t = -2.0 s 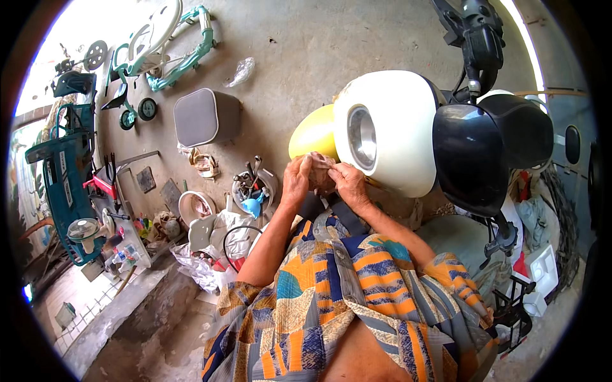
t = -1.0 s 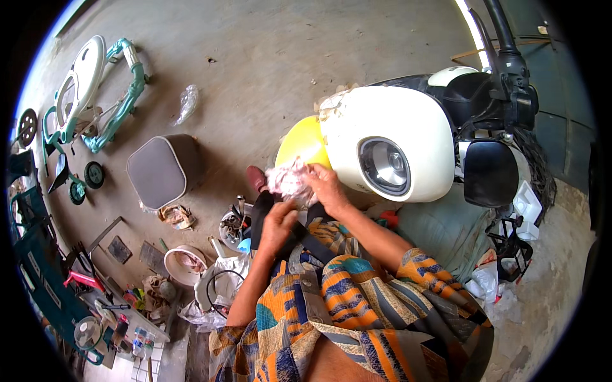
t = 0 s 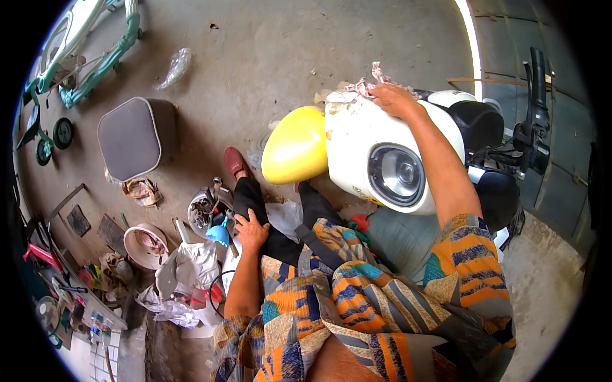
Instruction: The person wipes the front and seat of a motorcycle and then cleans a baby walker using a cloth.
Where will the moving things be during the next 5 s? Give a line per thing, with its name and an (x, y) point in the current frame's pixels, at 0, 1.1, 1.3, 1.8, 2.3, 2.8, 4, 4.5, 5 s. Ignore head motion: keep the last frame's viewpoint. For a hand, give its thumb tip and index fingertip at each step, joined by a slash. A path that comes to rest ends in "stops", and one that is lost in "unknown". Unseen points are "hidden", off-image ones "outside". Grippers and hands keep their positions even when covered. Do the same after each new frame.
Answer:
pink and white checkered cloth: (373, 84) (298, 110) (312, 105) (310, 106) (260, 152) (300, 123) (256, 164) (297, 163) (298, 104)
left hand: (268, 226)/(248, 209) (261, 220)/(249, 207) (265, 211)/(257, 205) (256, 231)/(248, 220) (252, 228)/(245, 219) (251, 227)/(245, 218) (241, 175)/(250, 172) (276, 159)/(285, 151) (284, 113)/(299, 89)
right hand: (376, 98)/(372, 93) (293, 127)/(294, 125) (302, 112)/(307, 112) (301, 117)/(306, 120) (266, 182)/(261, 169) (296, 153)/(294, 141) (268, 205)/(267, 191) (316, 178)/(314, 177) (303, 130)/(303, 123)

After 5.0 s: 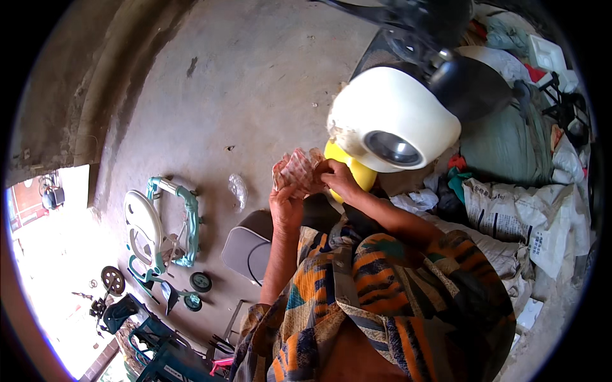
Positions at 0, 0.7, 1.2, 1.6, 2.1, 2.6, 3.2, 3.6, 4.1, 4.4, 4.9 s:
pink and white checkered cloth: (299, 171) (276, 156) (302, 165) (262, 145) (221, 142) (249, 167) (326, 148) (328, 145) (325, 156) (321, 157) (318, 173)
left hand: (294, 188)/(290, 165) (269, 173)/(271, 150) (276, 168)/(278, 166) (236, 139)/(242, 142) (239, 165)/(240, 162) (259, 198)/(270, 192) (264, 229)/(263, 221) (265, 233)/(264, 226) stops
right hand: (320, 177)/(317, 172) (296, 158)/(297, 156) (320, 162)/(320, 164) (285, 150)/(286, 157) (248, 148)/(243, 148) (256, 175)/(251, 176) (329, 172)/(331, 164) (326, 161)/(328, 149) (325, 181)/(329, 173) (325, 178)/(327, 171) (324, 174)/(326, 172)

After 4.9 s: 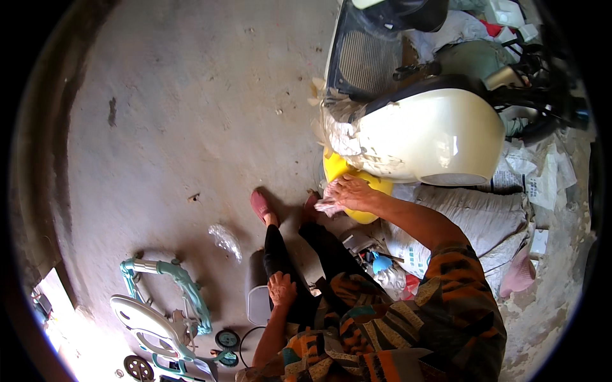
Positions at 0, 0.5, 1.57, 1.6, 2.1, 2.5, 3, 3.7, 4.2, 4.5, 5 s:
pink and white checkered cloth: (331, 202) (356, 89) (348, 99) (348, 102) (375, 91) (368, 103) (351, 109) (257, 108) (263, 77) (249, 20) (286, 46)
left hand: (294, 285)/(289, 277) (274, 268)/(268, 260) (195, 162)/(198, 154) (188, 155)/(194, 149) (138, 87)/(141, 81) (165, 57)/(173, 53) (171, 28)/(184, 18) outside outside outside outside
right hand: (340, 201)/(339, 197) (387, 118)/(385, 113) (317, 111)/(355, 86) (311, 111)/(351, 87) (370, 119)/(383, 96) (336, 101)/(369, 93) (321, 105)/(349, 110) (263, 117)/(267, 121) (261, 85)/(262, 90) (246, 24)/(251, 32) (288, 54)/(281, 54)

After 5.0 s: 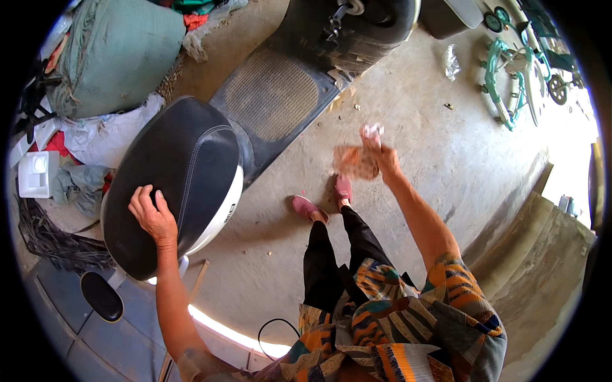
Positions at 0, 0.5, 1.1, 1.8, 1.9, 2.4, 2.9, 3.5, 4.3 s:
pink and white checkered cloth: (360, 155) (337, 83) (286, 145) (289, 115) (291, 106) (246, 98) (250, 138) (262, 91) (274, 50)
left hand: (157, 191)/(149, 185) (154, 199)/(147, 189) (150, 206)/(142, 196) (148, 212)/(139, 203) (149, 211)/(140, 203) (147, 214)/(138, 204) (147, 216)/(138, 206) (154, 216)/(144, 206) (153, 220)/(144, 210)
right hand: (368, 144)/(367, 150) (329, 90)/(330, 87) (274, 160)/(271, 158) (270, 150)/(265, 147) (264, 131)/(261, 131) (209, 125)/(207, 122) (257, 188)/(254, 184) (253, 116)/(254, 111) (276, 54)/(272, 50)

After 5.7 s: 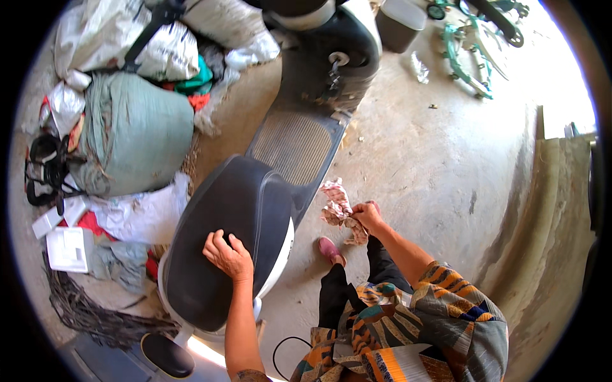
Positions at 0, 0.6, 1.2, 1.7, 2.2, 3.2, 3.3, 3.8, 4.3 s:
pink and white checkered cloth: (340, 210) (421, 170) (420, 163) (405, 139) (369, 107) (248, 30) (256, 32) (311, 11) (274, 34)
left hand: (230, 236)/(220, 231) (220, 234)/(211, 230) (420, 183)/(411, 161) (370, 153)/(367, 154) (347, 105)/(341, 93) (232, 11)/(227, 13) (228, 17)/(225, 18) (304, 9)/outside (270, 35)/(253, 18)
right hand: (351, 216)/(349, 213) (425, 184)/(424, 183) (428, 179)/(427, 177) (431, 147)/(431, 147) (395, 142)/(384, 140) (410, 166)/(407, 165) (410, 168)/(407, 167) (413, 173)/(409, 171) (416, 192)/(415, 190)

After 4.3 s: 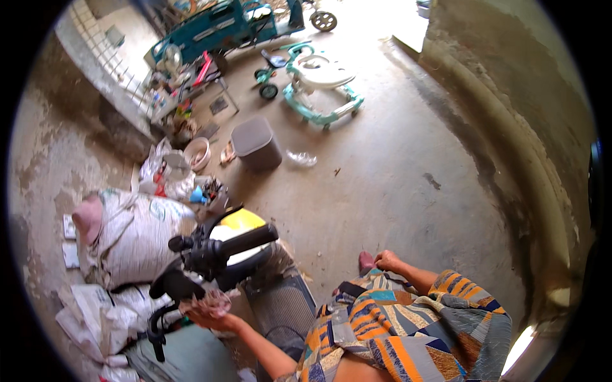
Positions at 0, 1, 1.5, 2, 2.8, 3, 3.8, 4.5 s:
pink and white checkered cloth: (208, 304) (273, 265) (366, 219) (357, 200) (309, 151) (314, 133) (321, 85) (294, 93)
left hand: (207, 308)/(189, 304) (279, 278)/(273, 274) (359, 227)/(356, 226) (355, 209)/(357, 210) (268, 170)/(278, 171) (279, 146)/(285, 149) (304, 83)/(305, 87) (277, 82)/(277, 86)
right hand: (374, 266)/(373, 264) (351, 254)/(348, 254) (371, 205)/(359, 216) (365, 188)/(356, 203) (330, 138)/(328, 141) (327, 124)/(325, 127) (323, 84)/(323, 86) (296, 92)/(298, 97)

